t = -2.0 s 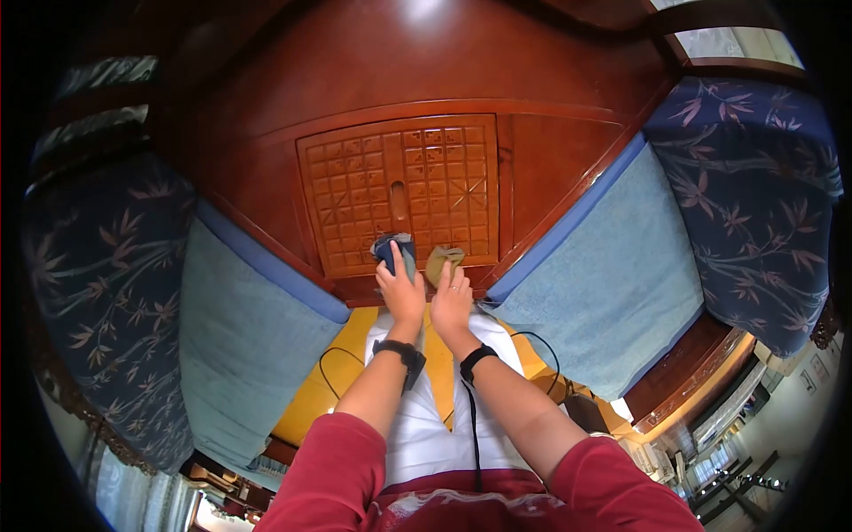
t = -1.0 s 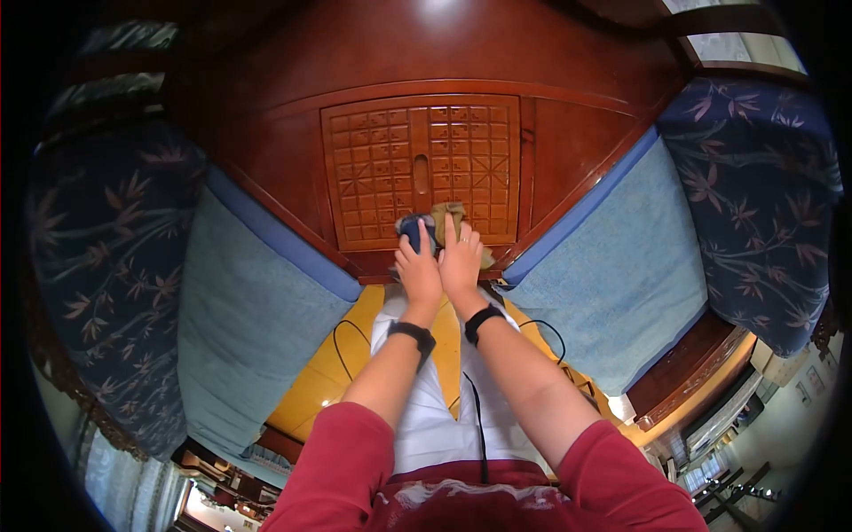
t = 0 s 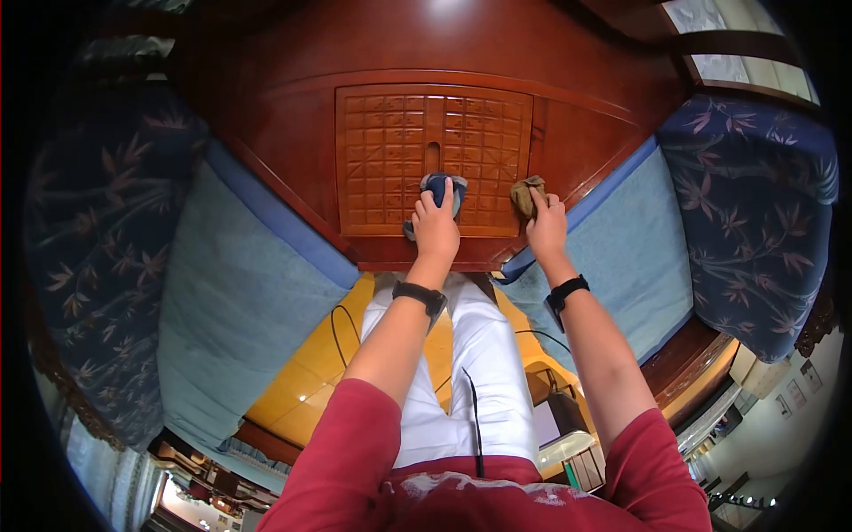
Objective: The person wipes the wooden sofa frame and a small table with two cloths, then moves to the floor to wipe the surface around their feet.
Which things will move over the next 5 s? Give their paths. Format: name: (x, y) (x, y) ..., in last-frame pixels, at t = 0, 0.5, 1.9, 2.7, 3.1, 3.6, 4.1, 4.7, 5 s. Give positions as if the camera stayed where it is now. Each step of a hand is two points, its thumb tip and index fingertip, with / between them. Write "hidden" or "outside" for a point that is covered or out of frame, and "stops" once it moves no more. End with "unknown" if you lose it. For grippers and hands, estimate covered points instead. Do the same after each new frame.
dark blue patterned cloth: (442, 193) (324, 189) (289, 47) (345, 38) (293, 69) (429, 70) (337, 32) stops
olive-brown cloth: (527, 196) (401, 205) (581, 44) (582, 64) (618, 70) (470, 59) (615, 68) (424, 8) (406, 61)
left hand: (445, 221)/(449, 180) (332, 215)/(322, 176) (322, 63)/(302, 40) (358, 75)/(353, 44) (323, 89)/(303, 70) (442, 117)/(448, 79) (359, 62)/(347, 35) stops
right hand: (536, 220)/(529, 191) (410, 230)/(404, 198) (572, 49)/(583, 37) (588, 88)/(582, 60) (609, 80)/(620, 68) (478, 84)/(466, 55) (611, 78)/(620, 64) (415, 24)/outside (421, 82)/(398, 59)

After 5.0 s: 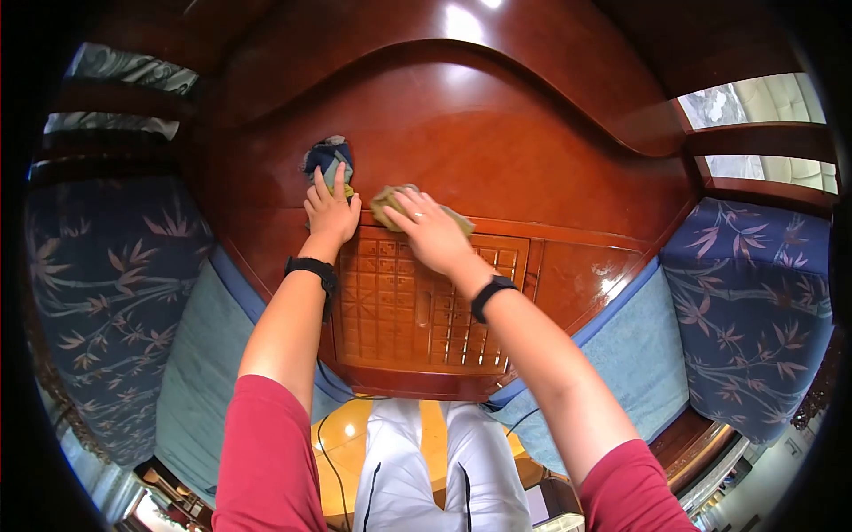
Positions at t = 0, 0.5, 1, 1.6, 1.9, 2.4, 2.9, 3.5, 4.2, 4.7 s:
dark blue patterned cloth: (330, 162) (505, 185) (297, 130) (345, 124) (255, 162) (248, 178) (243, 195) (334, 264) (384, 357) (363, 330)
olive-brown cloth: (398, 207) (606, 221) (607, 178) (422, 109) (554, 127) (398, 101) (328, 284) (581, 252) (484, 359) (594, 282)
left hand: (355, 198)/(339, 164) (499, 233)/(512, 198) (310, 161)/(304, 130) (358, 163)/(354, 129) (276, 182)/(260, 160) unknown
right hand: (414, 232)/(389, 207) (599, 230)/(615, 211) (598, 183)/(611, 170) (432, 127)/(423, 98) (554, 122)/(564, 103) (383, 114)/(384, 91) (336, 303)/(315, 285) (571, 269)/(586, 247) (482, 384)/(489, 356) (580, 298)/(606, 277)

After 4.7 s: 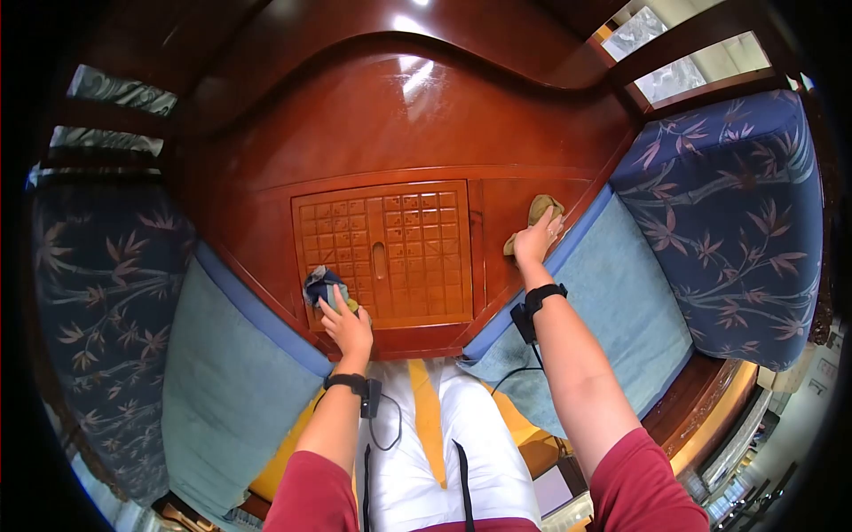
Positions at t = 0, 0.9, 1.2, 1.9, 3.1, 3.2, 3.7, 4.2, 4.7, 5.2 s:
dark blue patterned cloth: (326, 289) (375, 348) (362, 393) (321, 439) (322, 469) (314, 467) (331, 434) (328, 379) (330, 369) (357, 401)
olive-brown cloth: (542, 213) (411, 357) (388, 407) (448, 441) (460, 463) (447, 460) (406, 416) (386, 359) (373, 345) (376, 394)
left hand: (360, 310)/(335, 286) (389, 385)/(383, 356) (362, 420)/(366, 397) (323, 462)/(327, 445) (326, 485)/(325, 471) (320, 482)/(318, 468) (337, 445)/(335, 435) (332, 394)/(331, 384) (342, 382)/(334, 373) (361, 417)/(361, 407)
right hand: (531, 231)/(552, 207) (415, 381)/(413, 352) (399, 413)/(388, 393) (453, 450)/(450, 433) (463, 471)/(461, 457) (451, 467)/(449, 454) (414, 423)/(406, 413) (396, 363)/(386, 357) (375, 353)/(370, 344) (378, 404)/(368, 400)

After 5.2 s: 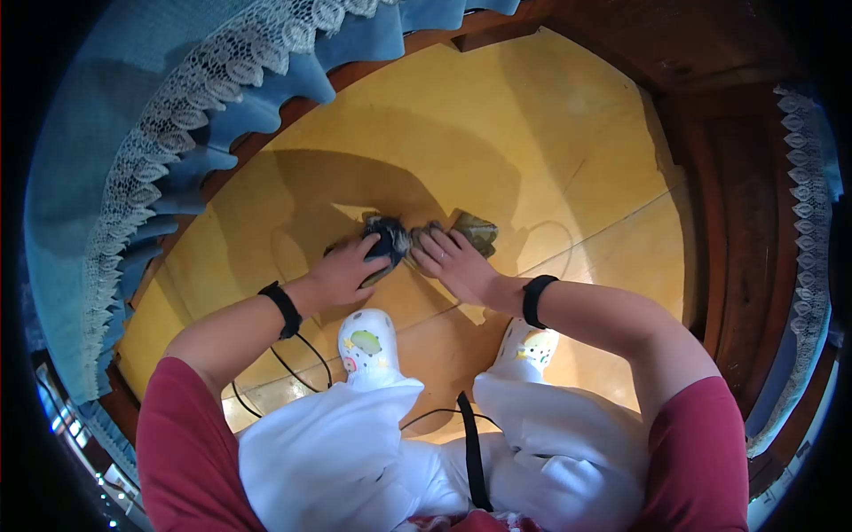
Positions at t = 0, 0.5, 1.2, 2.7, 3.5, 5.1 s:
dark blue patterned cloth: (383, 242) (374, 247) (330, 119) (453, 141) (375, 170) (377, 174)
olive-brown cloth: (450, 235) (420, 240) (399, 81) (503, 139) (509, 72) (634, 201)
left hand: (372, 293)/(386, 264) (351, 282)/(380, 263) (315, 141)/(326, 111) (430, 181)/(458, 152) (360, 209)/(376, 176) (383, 219)/(382, 179)
right hand: (440, 270)/(418, 246) (435, 255)/(408, 257) (411, 96)/(402, 76) (507, 166)/(506, 131) (513, 89)/(506, 72) (630, 218)/(632, 200)

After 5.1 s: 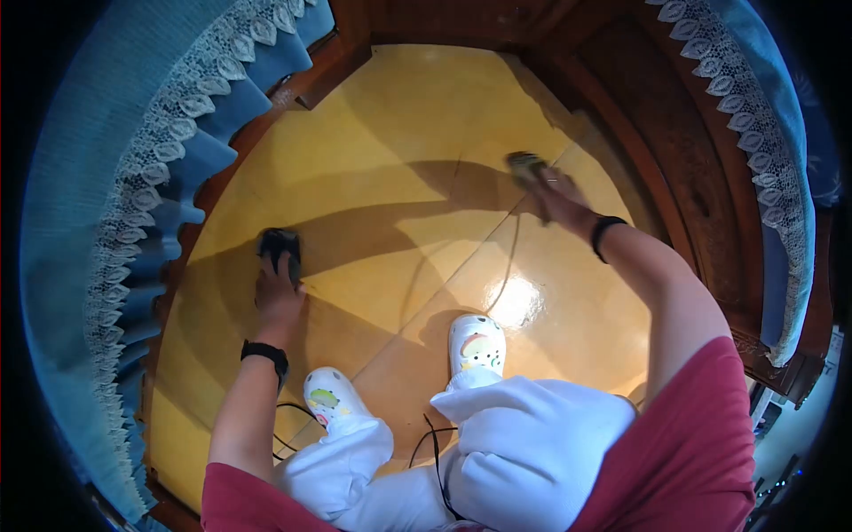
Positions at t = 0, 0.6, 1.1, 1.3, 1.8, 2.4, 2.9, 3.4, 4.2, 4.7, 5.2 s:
dark blue patterned cloth: (280, 251) (286, 251) (452, 259) (390, 226) (395, 237) (318, 208) (422, 250) (426, 202) (424, 234) (427, 255) (437, 211)
olive-brown cloth: (528, 172) (489, 276) (551, 201) (575, 179) (453, 271) (515, 152) (454, 249) (462, 198) (462, 233) (461, 254) (466, 209)
left hand: (300, 288)/(285, 253) (306, 270)/(293, 248) (445, 294)/(456, 267) (389, 262)/(396, 234) (408, 273)/(402, 243) (328, 236)/(323, 199) (436, 287)/(437, 239) (435, 242)/(440, 191) (430, 274)/(438, 225) (439, 294)/(441, 248) (450, 248)/(451, 200)
right hand: (529, 191)/(528, 170) (487, 303)/(480, 279) (552, 217)/(551, 198) (569, 186)/(576, 167) (463, 291)/(449, 268) (512, 166)/(514, 138) (452, 275)/(451, 246) (464, 221)/(457, 195) (460, 265)/(457, 232) (464, 287)/(460, 258) (463, 238)/(463, 216)

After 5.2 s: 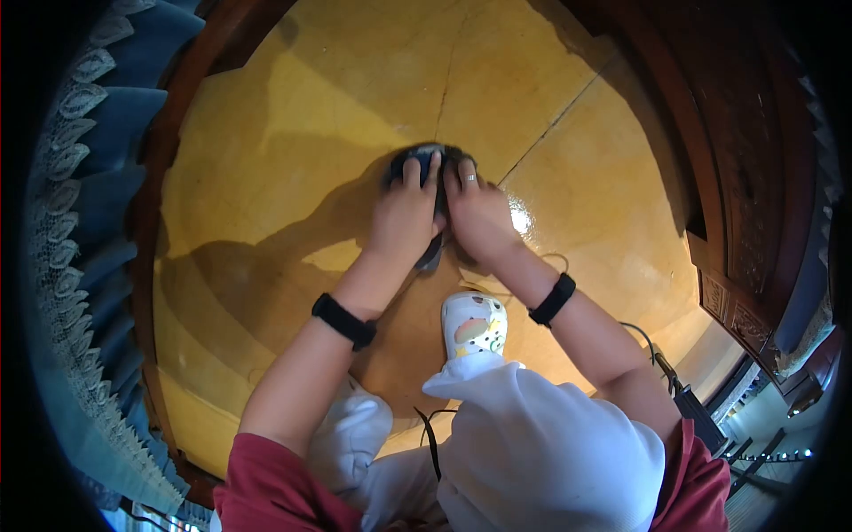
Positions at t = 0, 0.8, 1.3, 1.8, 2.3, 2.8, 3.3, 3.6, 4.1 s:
dark blue patterned cloth: (417, 170) (411, 92) (414, 203) (422, 125) (427, 13) (428, 88) (411, 204) (409, 229) (418, 224)
olive-brown cloth: (455, 165) (458, 80) (457, 194) (462, 110) outside (472, 40) (445, 160) (443, 189) (444, 116)
left hand: (437, 217)/(434, 156) (435, 126)/(429, 71) (433, 238)/(427, 190) (450, 167)/(433, 111) (456, 43)/outside (450, 129)/(450, 79) (424, 244)/(434, 200) (422, 269)/(433, 228) (424, 260)/(438, 216)
right hand: (453, 204)/(452, 175) (448, 107)/(451, 76) (451, 233)/(448, 194) (463, 140)/(454, 104) (461, 17)/outside (469, 63)/(466, 27) (450, 192)/(437, 156) (446, 220)/(438, 184) (442, 143)/(440, 103)

